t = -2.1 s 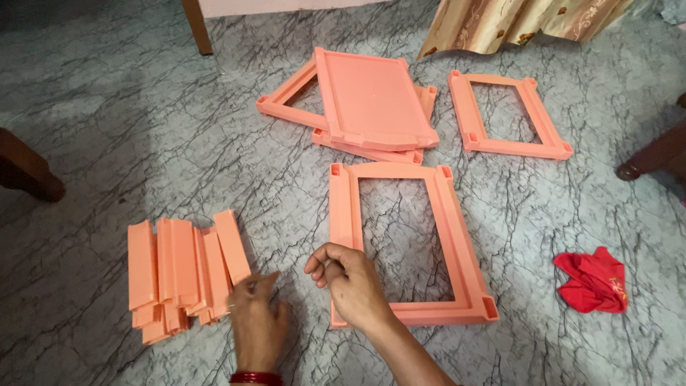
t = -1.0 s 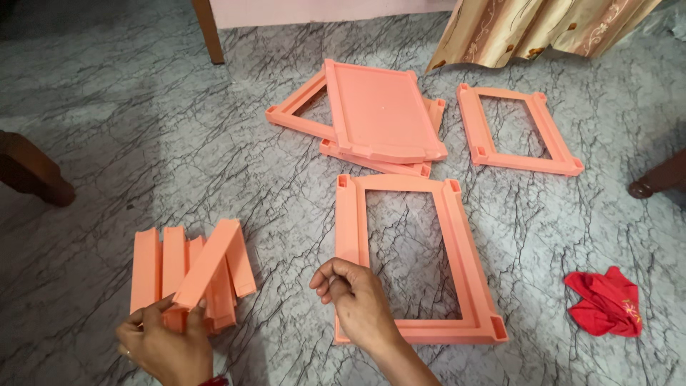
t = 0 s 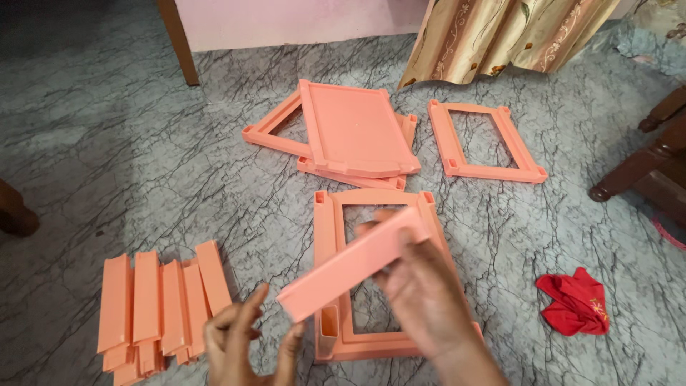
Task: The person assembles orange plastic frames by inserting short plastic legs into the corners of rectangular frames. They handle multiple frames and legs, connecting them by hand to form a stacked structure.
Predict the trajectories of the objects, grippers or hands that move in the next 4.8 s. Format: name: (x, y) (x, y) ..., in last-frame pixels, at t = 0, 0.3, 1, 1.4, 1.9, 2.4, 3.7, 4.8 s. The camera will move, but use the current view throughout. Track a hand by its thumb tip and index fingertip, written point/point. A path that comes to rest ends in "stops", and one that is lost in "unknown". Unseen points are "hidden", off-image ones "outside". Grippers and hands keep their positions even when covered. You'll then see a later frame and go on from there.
orange rectangular plastic frame: (388, 270) (388, 270) (385, 269) (371, 262) (363, 267) (365, 264) (365, 265) (361, 261)
short orange plastic leg: (354, 263) (476, 259) (502, 299) (490, 309) (473, 323) (468, 312) (474, 309) (475, 323)
short orange plastic leg: (328, 331) (328, 331) (310, 323) (291, 307) (284, 311) stops
left hand: (297, 327)/(266, 293) (353, 345)/(348, 330) (380, 364)/(381, 361) (367, 357)/(373, 344) (428, 360)/(413, 312) (430, 347)/(403, 304) (430, 348)/(402, 319) (433, 346)/(404, 323)
right hand: (412, 236)/(380, 219) (519, 238)/(508, 219) (527, 286)/(529, 267) (509, 304)/(504, 278) (470, 324)/(472, 303) (460, 307)/(467, 268) (459, 297)/(475, 303) (466, 326)/(476, 318)

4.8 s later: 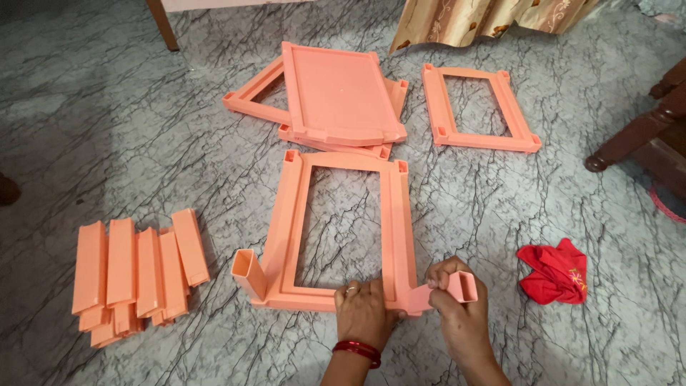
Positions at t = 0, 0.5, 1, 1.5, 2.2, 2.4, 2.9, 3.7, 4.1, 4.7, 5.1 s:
short orange plastic leg: (442, 294) (435, 282) (442, 281) (433, 283) (432, 283) (429, 279) (432, 280) (417, 283) (422, 281) stops
left hand: (405, 315)/(379, 292) (407, 309)/(378, 287) (408, 308)/(380, 287) (408, 306)/(379, 283) (408, 308)/(380, 288) (403, 308)/(379, 288) (313, 220)/(314, 203) (290, 240)/(278, 227) (289, 232)/(274, 227) (277, 229)/(267, 230) (280, 229)/(272, 225)
right hand: (434, 297)/(444, 289) (425, 283)/(431, 276) (433, 281)/(443, 271) (423, 286)/(429, 277) (421, 285)/(428, 279) (420, 281)/(426, 276) (435, 287)/(431, 242) (403, 241)/(399, 241) (409, 249)/(404, 245) (406, 253)/(400, 249) (409, 248)/(400, 247)

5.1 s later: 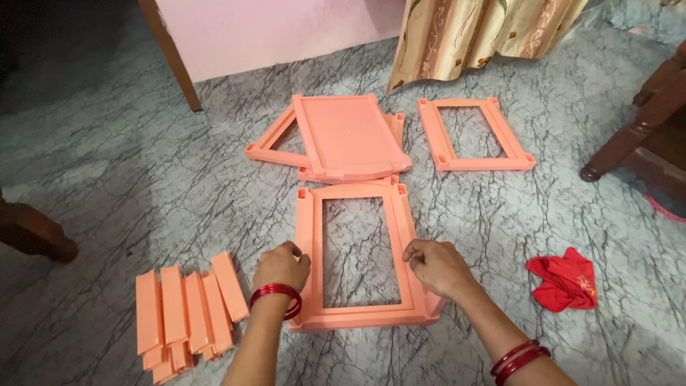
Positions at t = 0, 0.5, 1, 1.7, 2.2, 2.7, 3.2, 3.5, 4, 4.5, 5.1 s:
short orange plastic leg: (436, 292) (429, 265) (430, 260) (429, 262) (423, 264) (425, 266) stops
red cloth: (564, 280) (564, 280) (564, 280) (564, 280) (564, 280) (564, 280) (557, 275) (502, 273) (430, 252) (428, 252) (401, 245)
left hand: (305, 257)/(297, 254) (290, 258)/(286, 262) (288, 252)/(284, 256) (304, 282)/(297, 285) (280, 249)/(276, 253) (295, 250)/(281, 263) (292, 247)/(280, 262) (287, 256)/(274, 266) (280, 270)/(276, 275) (290, 299)/(285, 293) (296, 302)/(286, 296)
right hand: (417, 262)/(410, 261) (408, 236)/(397, 235) (399, 236)/(392, 238) (394, 245)/(393, 240) (395, 246)/(394, 245) (388, 241)/(391, 239) (523, 284)/(534, 259) (502, 272)/(496, 263) (425, 268)/(420, 234) (416, 262)/(432, 236) (385, 263)/(414, 214)

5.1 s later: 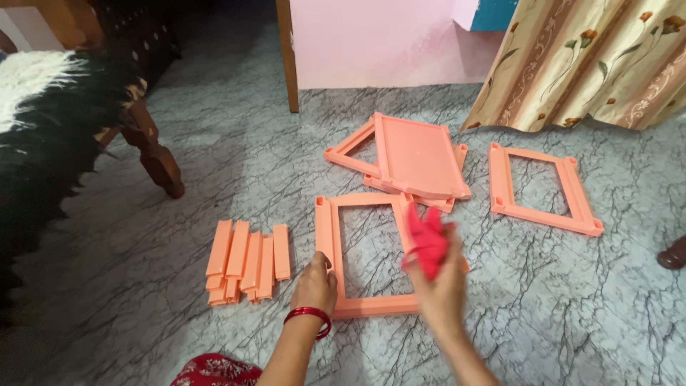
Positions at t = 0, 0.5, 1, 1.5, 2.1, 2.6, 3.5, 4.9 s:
short orange plastic leg: (458, 274) (458, 274) (458, 274) (458, 274) (444, 281) stops
short orange plastic leg: (238, 249) (238, 249) (238, 249) (238, 249) (238, 249) (238, 249) (238, 249) (259, 238)
red cloth: (427, 240) (334, 264) (336, 278) (495, 255) (504, 275) stops
left hand: (331, 273)/(325, 265) (333, 268)/(317, 246) (331, 268)/(316, 245) (332, 267)/(318, 246) (340, 253)/(326, 262) (336, 252)/(329, 267) (305, 253)/(304, 249) (259, 265)/(245, 253)
right hand: (411, 257)/(448, 224) (325, 293)/(338, 262) (325, 292)/(328, 262) (488, 250)/(513, 218) (438, 258)/(434, 260) (439, 257)/(432, 260) (439, 259)/(433, 260) (441, 261)/(433, 237)

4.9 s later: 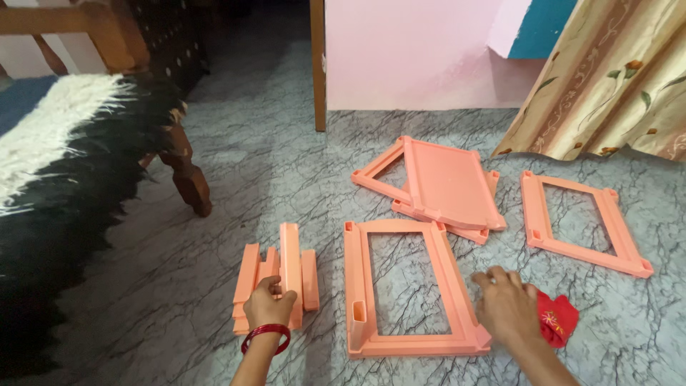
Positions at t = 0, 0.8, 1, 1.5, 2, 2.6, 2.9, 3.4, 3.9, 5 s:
orange rectangular plastic frame: (407, 286) (405, 307) (427, 287) (445, 284) (445, 284) (431, 289) (418, 309) (399, 293) stops
short orange plastic leg: (490, 325) (512, 293) (497, 232) (510, 225) (510, 225) (484, 216) (443, 213) (354, 207) stops
short orange plastic leg: (290, 264) (288, 273) (313, 278) (420, 293) (445, 278) (452, 289) (464, 314) (495, 348) (494, 351) (483, 352)
short orange plastic leg: (358, 325) outside (525, 334) (546, 328) (546, 328) (540, 314) (532, 291) (456, 218) stops
left hand: (290, 293)/(276, 279) (287, 312)/(281, 296) (313, 318)/(308, 301) (408, 332)/(406, 308) (366, 299)/(337, 280) (371, 328)/(365, 321) (392, 368)/(385, 364) (430, 368)/(432, 361) outside/(401, 355) outside/(402, 357)
right hand: (485, 302)/(475, 275) outside/(435, 382) (531, 348)/(537, 319) (428, 291)/(422, 279) (457, 274)/(455, 274) (467, 289)/(468, 289) (475, 298)/(467, 291) (485, 343)/(489, 321) (506, 358)/(499, 342) (499, 353)/(483, 337)

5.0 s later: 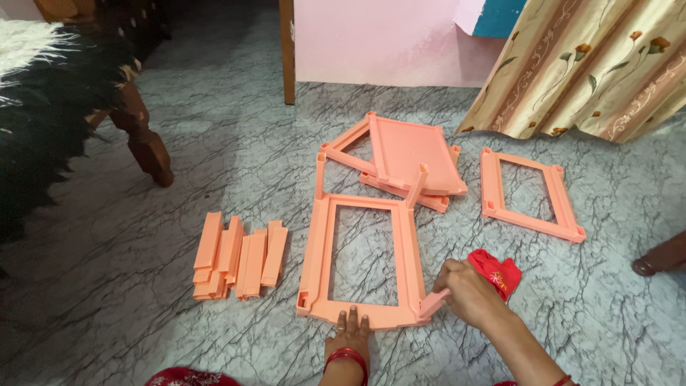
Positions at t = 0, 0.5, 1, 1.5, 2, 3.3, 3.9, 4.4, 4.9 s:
left hand: (358, 346)/(364, 315) (357, 349)/(363, 315) (358, 349)/(365, 315) (359, 347)/(364, 314) (360, 347)/(366, 314) (364, 343)/(368, 311) (363, 342)/(367, 308) (327, 289)/(326, 286) (228, 264)/(203, 254)
right hand: (450, 303)/(436, 289) (440, 305)/(421, 288) (424, 275)/(434, 289) (420, 260)/(432, 276) (416, 258)/(424, 269) (411, 258)/(421, 268) stops

